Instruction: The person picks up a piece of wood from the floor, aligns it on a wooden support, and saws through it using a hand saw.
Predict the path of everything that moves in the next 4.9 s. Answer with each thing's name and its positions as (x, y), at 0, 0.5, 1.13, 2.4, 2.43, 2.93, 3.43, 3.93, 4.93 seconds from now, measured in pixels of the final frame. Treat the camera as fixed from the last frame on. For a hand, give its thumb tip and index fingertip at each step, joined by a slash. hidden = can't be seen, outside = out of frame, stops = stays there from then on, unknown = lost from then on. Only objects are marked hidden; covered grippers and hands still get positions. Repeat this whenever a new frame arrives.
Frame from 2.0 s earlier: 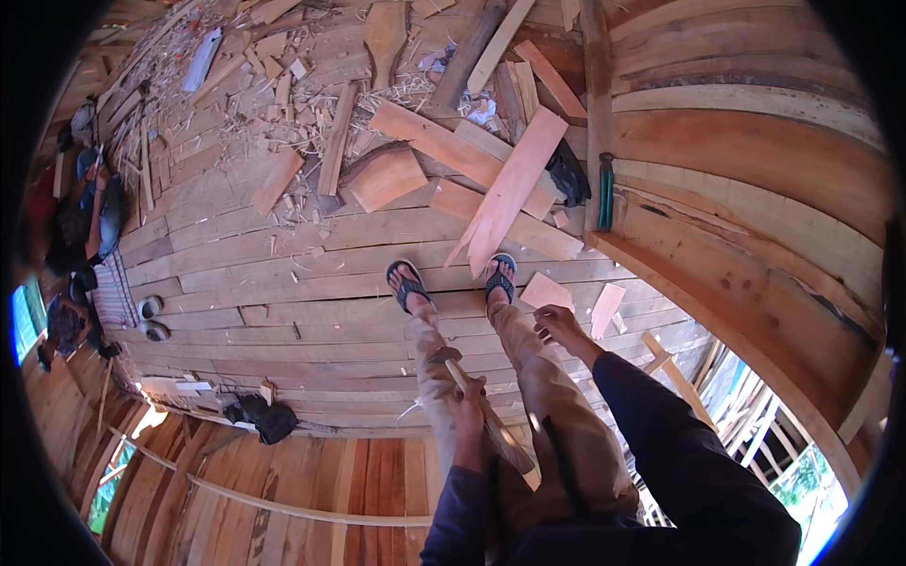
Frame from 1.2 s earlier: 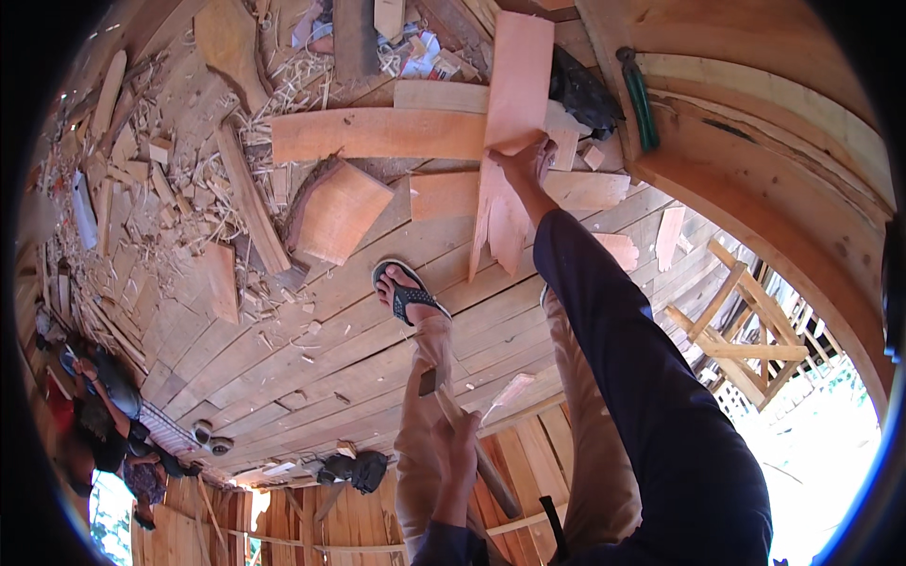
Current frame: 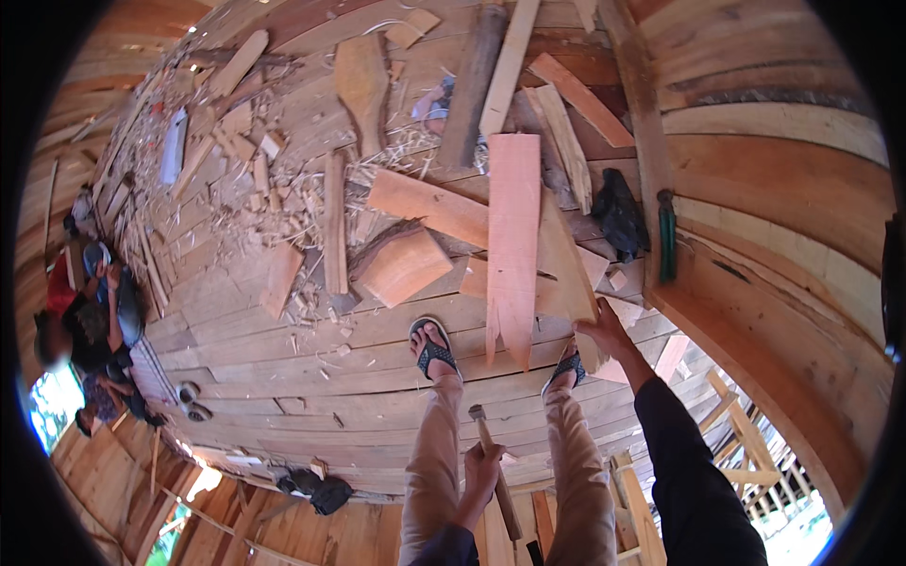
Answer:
hammer with wooden handle: (494, 464) (511, 468) (514, 463) (543, 452) (536, 462) (436, 518) (453, 553) (392, 551) (364, 564)
short pale plank: (565, 262) (529, 280) (506, 284) (528, 275) stops
pale wooden beam: hidden (283, 496) (283, 496) (283, 496) (283, 496) (283, 496) (283, 496) (283, 496) (258, 505)
left hand: (502, 445)/(500, 454) (512, 446)/(513, 456) (511, 441)/(516, 444) (521, 441)/(537, 428) (516, 453)/(531, 441) (415, 512)/(427, 509) (437, 545)/(443, 544) (387, 543)/(390, 546) (356, 554)/(359, 556)
right hand: (574, 325)/(589, 303) (553, 339)/(583, 314) (537, 344)/(552, 314) (631, 300)/(640, 297) (627, 316)/(636, 312) (471, 445)/(482, 432) (317, 482)/(315, 471) (319, 499)/(317, 493) (270, 526)/(255, 518)

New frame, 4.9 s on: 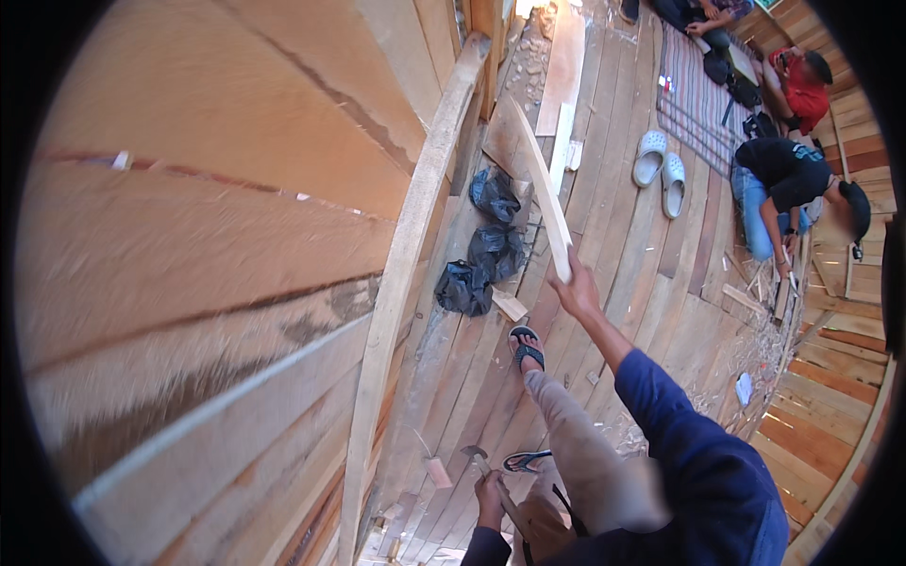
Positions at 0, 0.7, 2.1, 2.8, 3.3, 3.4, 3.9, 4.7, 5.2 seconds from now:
hammer with wooden handle: (497, 490) outside outside outside outside outside outside outside outside
pale wooden beam: (545, 191) (536, 515) outside outside outside outside outside outside outside
left hand: (500, 469)/(500, 477) (477, 562)/(483, 564) outside outside outside outside outside outside outside
right hand: (554, 277)/(576, 242) outside/(580, 563) outside outside outside outside outside outside outside

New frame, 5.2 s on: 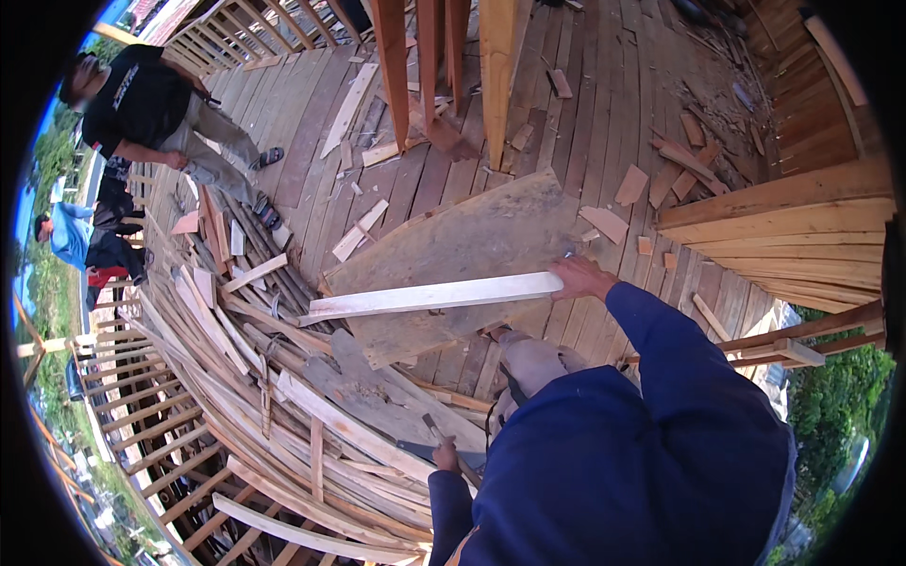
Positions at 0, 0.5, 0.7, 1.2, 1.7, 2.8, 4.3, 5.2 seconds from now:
hammer with wooden handle: (444, 449) (466, 439) (509, 421) (632, 311) (684, 195) (663, 68) (736, 88) (714, 66)
pale wooden beam: (439, 296) (556, 294) (643, 262) (680, 252) (693, 176) (667, 89) (745, 105) (714, 78)
long whitish wooden beam: (749, 219) (749, 219) (749, 219) (749, 219) (749, 219) (749, 219) (765, 166) (760, 133)
left hand: (453, 435)/(455, 442) (468, 417)/(466, 425) (515, 403)/(508, 413) (639, 308)/(635, 312) (687, 188)/(687, 202) (666, 68)/(664, 78) (740, 91)/(735, 97) (724, 78)/(713, 78)
right hand: (558, 295)/(555, 271) (644, 371)/(637, 356) (685, 370)/(679, 356) (691, 289)/(683, 294) (701, 202)/(699, 212) (718, 186)/(715, 190) (754, 134)/(751, 149) (723, 65)/(732, 92)

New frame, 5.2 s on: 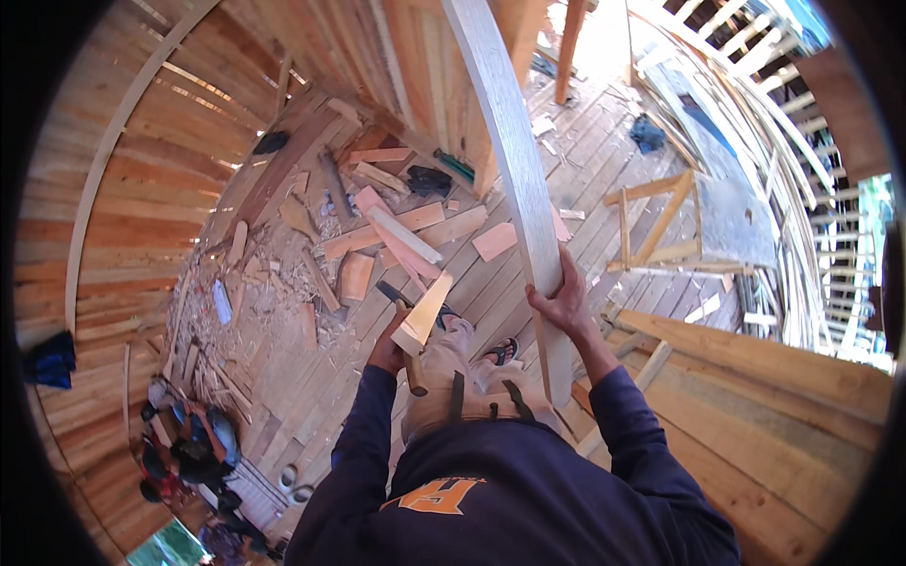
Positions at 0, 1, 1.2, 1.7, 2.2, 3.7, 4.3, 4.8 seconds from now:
hammer with wooden handle: (405, 333) (556, 231) (565, 202) (586, 167) (654, 126) (764, 215) (762, 219) (777, 223)
pale wooden beam: (425, 311) (503, 277) (522, 269) (688, 261) (703, 261) (700, 240) (699, 224) (700, 239)
long whitish wooden beam: (521, 177) (547, 295) (543, 270) (702, 263) (717, 264) (699, 247) (694, 228) (694, 228)
left hand: (401, 308)/(422, 313) (551, 236)/(549, 256) (565, 203)/(565, 221) (587, 168)/(583, 171) (654, 133)/(651, 134) (763, 219)/(761, 223) (757, 214)/(756, 219) (773, 220)/(770, 222)
right hand: (531, 298)/(558, 246) (566, 291)/(573, 258) (574, 270)/(585, 249) (701, 241)/(711, 256) (734, 240)/(744, 257) (711, 229)/(719, 248) (710, 220)/(720, 241) (771, 200)/(760, 213)

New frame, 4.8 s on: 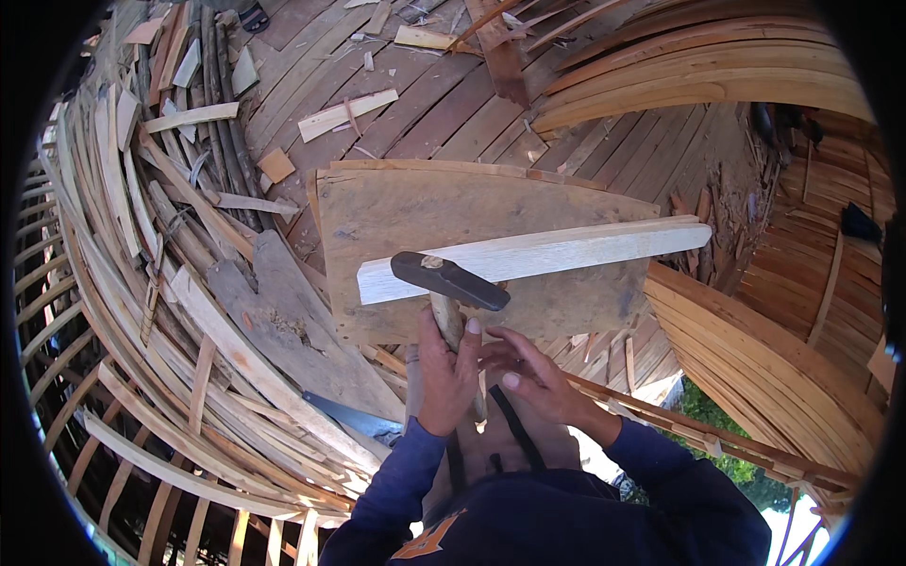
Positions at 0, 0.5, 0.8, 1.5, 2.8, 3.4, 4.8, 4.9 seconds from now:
hammer with wooden handle: (452, 318) (584, 326) (566, 304) (586, 306) stops
pale wooden beam: (545, 235) (545, 235) (545, 235) (548, 248) (557, 240) (560, 226) (583, 195) (583, 195)
long whitish wooden beam: (538, 256) (538, 256) (538, 256) (548, 238) (564, 220) (564, 206) (594, 181) (594, 181)
left hand: (470, 320)/(456, 308) (405, 321)/(403, 312) (388, 310)/(381, 300) (386, 283)/(383, 236) (386, 255)/(396, 205) (432, 247)/(432, 191) (332, 417)/(332, 417) (333, 422)/(332, 422)
right hand: (508, 374)/(505, 321) (595, 349)/(602, 328) (586, 324)/(590, 304) (630, 254)/(625, 231) (628, 252)/(633, 219) (637, 250)/(643, 210) (464, 437)/(458, 424) (466, 435)/(460, 422)

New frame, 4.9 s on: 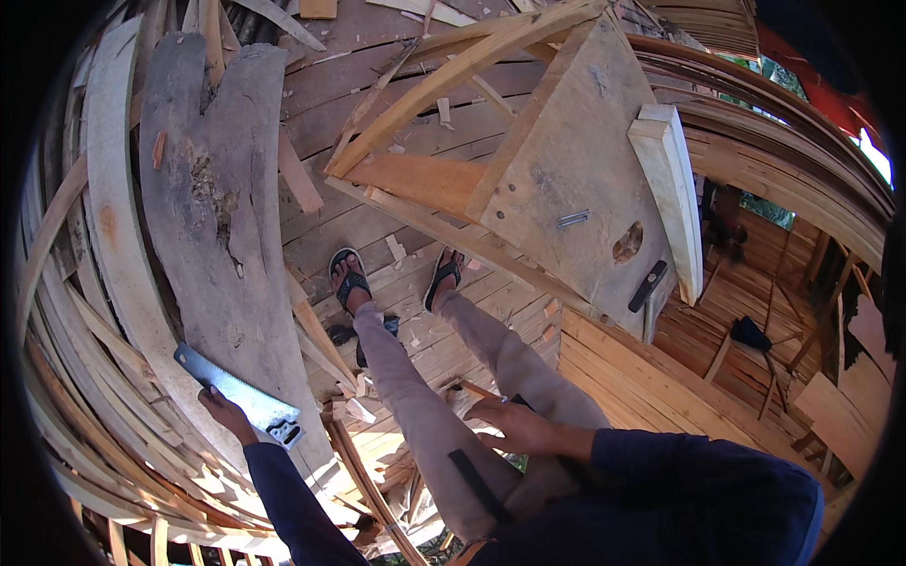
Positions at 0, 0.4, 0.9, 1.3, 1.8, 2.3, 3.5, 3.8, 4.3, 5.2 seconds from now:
pale wooden beam: (665, 198) (665, 198) (665, 198) (665, 198) (644, 228) (647, 249) (693, 248) (685, 247) (653, 228) (664, 241)
long whitish wooden beam: (684, 194) (684, 194) (684, 194) (684, 194) (662, 222) (666, 240) (718, 250) (693, 264) (657, 246) (669, 259)
hand saw: (241, 395) (234, 435) (688, 468) (748, 401) (709, 383) (718, 348) (718, 388) (710, 402) (708, 406) (715, 397)
left hand: (212, 385)/(209, 385) (154, 431)/(150, 423) (650, 453)/(603, 405) (771, 303)/(761, 302) (641, 222)/(679, 189) (662, 250)/(669, 214) (714, 267)/(682, 258) (718, 260)/(693, 242) (679, 255)/(663, 245) (680, 275)/(663, 268)
right hand: (481, 438)/(470, 419) (455, 461)/(441, 442) (559, 475)/(572, 467) (632, 451)/(641, 443) (661, 444)/(663, 446) (682, 421)/(679, 422) (680, 437)/(678, 438) (671, 449)/(669, 451) (670, 455)/(668, 455) (675, 446)/(671, 447)

